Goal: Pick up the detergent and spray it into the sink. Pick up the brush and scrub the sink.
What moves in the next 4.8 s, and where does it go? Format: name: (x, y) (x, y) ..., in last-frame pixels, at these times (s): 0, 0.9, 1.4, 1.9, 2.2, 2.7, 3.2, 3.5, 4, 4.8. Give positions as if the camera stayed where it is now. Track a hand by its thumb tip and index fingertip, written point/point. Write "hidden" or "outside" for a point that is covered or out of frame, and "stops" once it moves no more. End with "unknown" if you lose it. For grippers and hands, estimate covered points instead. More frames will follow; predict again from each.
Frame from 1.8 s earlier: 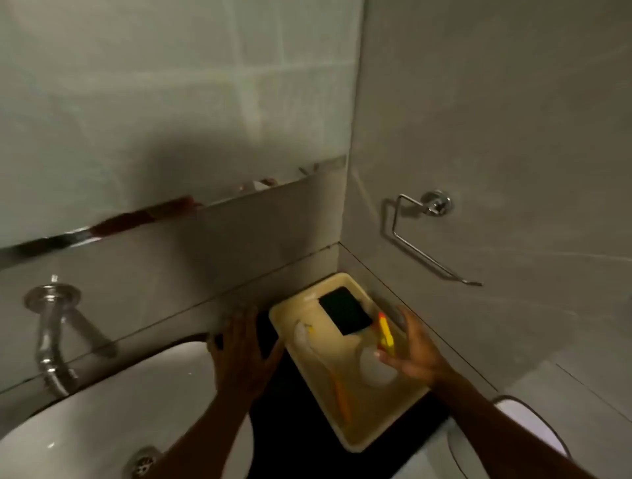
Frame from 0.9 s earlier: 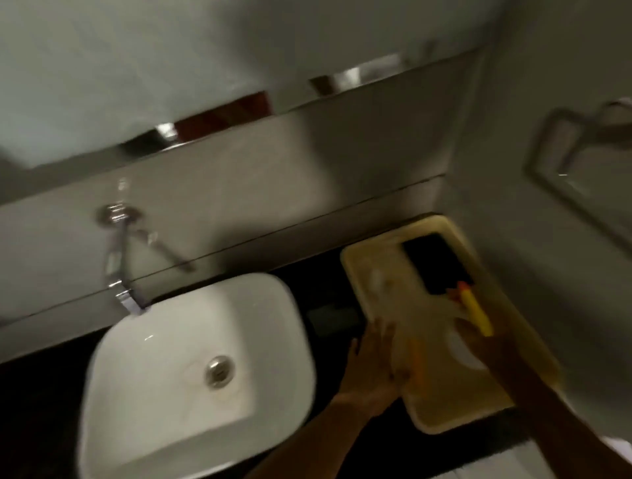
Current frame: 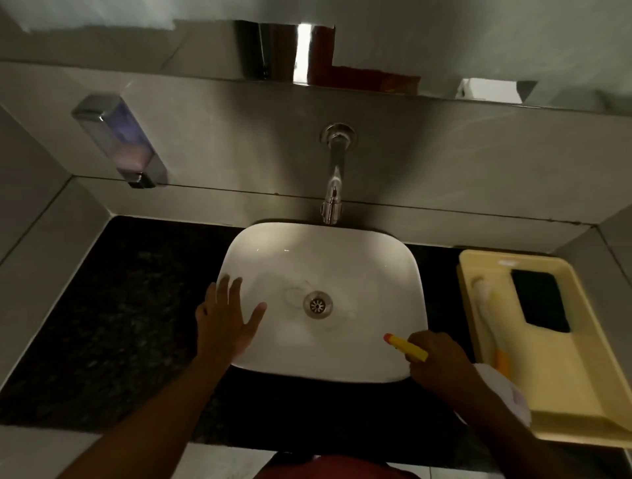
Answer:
white spray bottle with yellow and red trigger: (479, 385) (380, 340) (451, 347) (378, 328) (423, 334) (452, 361) (558, 372) (568, 381) (573, 385) (573, 385)
white scrub brush with orange handle: (493, 334) (493, 334) (493, 334) (493, 334) (493, 334) (493, 334) (493, 334) (493, 334) (497, 343) (509, 315)
left hand: (264, 305)/(239, 283) (256, 300)/(234, 282) (256, 299)/(233, 281) (253, 300)/(231, 282) (255, 301)/(234, 282) (337, 312)/(315, 287) (529, 367)/(495, 338) (534, 384)/(496, 347) (500, 371)/(482, 339) (308, 296)/(283, 281)
right hand: (419, 367)/(420, 366) (330, 311)/(333, 303) (380, 320)/(386, 311) (314, 305)/(324, 294) (357, 305)/(366, 294) (444, 329)/(442, 310) (573, 350)/(581, 337) (571, 365)/(589, 343) (517, 378)/(515, 369) (510, 336)/(523, 325)

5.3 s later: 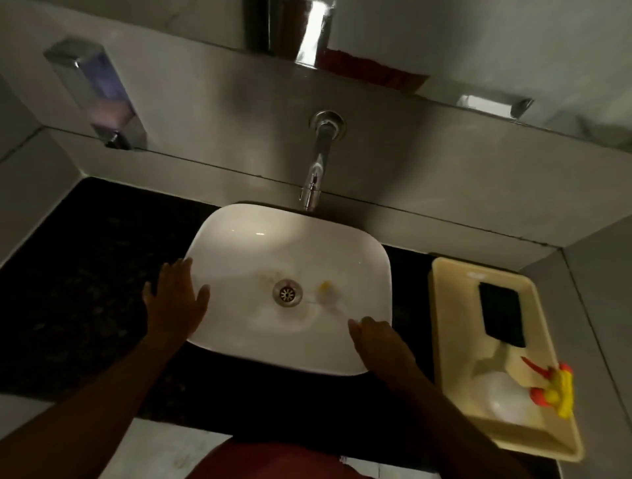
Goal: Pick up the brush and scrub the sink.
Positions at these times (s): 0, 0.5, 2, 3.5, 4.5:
white scrub brush with orange handle: (352, 319) (327, 350) (312, 328) (308, 296) (305, 324)
left hand: (205, 288)/(185, 263) (205, 284)/(183, 259) (208, 288)/(183, 258) (199, 287)/(183, 258) (190, 283)/(183, 258)
right hand: (358, 337)/(353, 320) (330, 363)/(327, 352) (326, 346)/(323, 337) (298, 294)/(317, 305) (301, 323)/(324, 337)

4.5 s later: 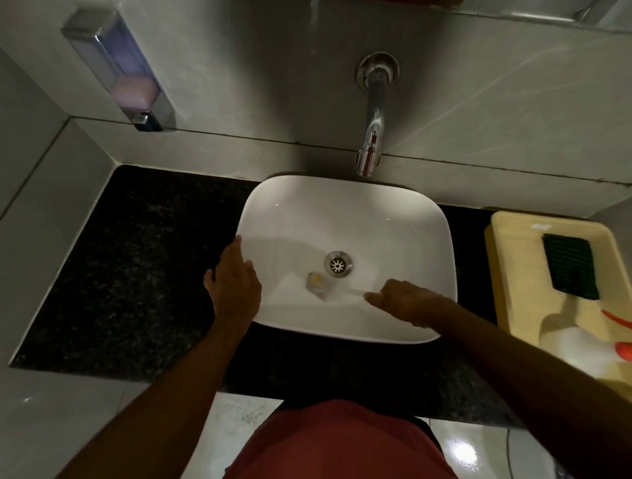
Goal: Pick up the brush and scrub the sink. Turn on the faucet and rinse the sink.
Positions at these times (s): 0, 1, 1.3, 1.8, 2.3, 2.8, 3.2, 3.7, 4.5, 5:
white scrub brush with orange handle: (361, 294) (379, 296) (429, 240) (361, 307) (401, 271) (374, 273) (395, 274) (391, 269) (384, 277) (384, 286)
left hand: (246, 265)/(235, 240) (246, 265)/(236, 241) (248, 264)/(237, 239) (248, 263)/(235, 239) (254, 263)/(235, 241) (255, 262)/(234, 242) (308, 250)/(294, 223) (409, 130)/(379, 135) (396, 158)/(384, 135) (395, 160)/(384, 135)
right hand: (363, 295)/(388, 307) (381, 296)/(404, 299) (427, 241)/(449, 253) (372, 311)/(380, 302) (401, 272)/(415, 290) (378, 276)/(390, 282) (400, 277)/(404, 286) (383, 270)/(396, 283) (396, 261)/(385, 297) (386, 273)/(370, 305)

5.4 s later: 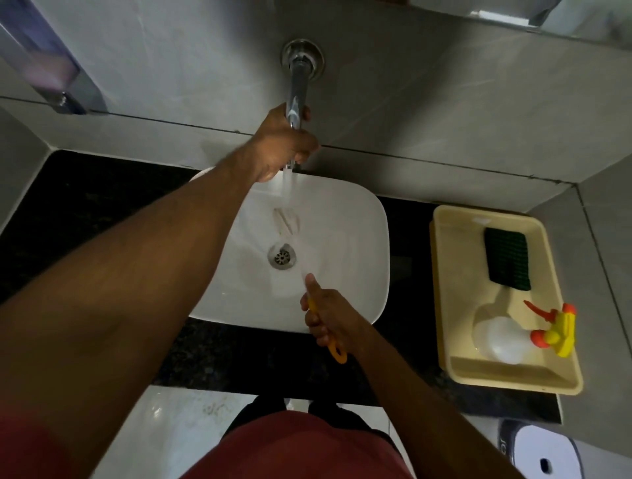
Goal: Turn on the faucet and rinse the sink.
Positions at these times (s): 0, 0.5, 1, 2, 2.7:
white scrub brush with orange handle: (306, 277) (309, 269) (310, 265) (318, 270) (477, 305)
chrome faucet tip knob: (293, 155) (292, 153) (292, 152) (291, 138) (298, 152)
left hand: (316, 148)/(308, 121) (319, 148)/(313, 118) (317, 143)/(310, 116) (305, 151)/(292, 134) (449, 303)/(442, 278)
right hand: (307, 271)/(303, 307) (309, 261)/(311, 298) (312, 256)/(314, 292) (322, 267)/(343, 292) (479, 315)/(474, 317)

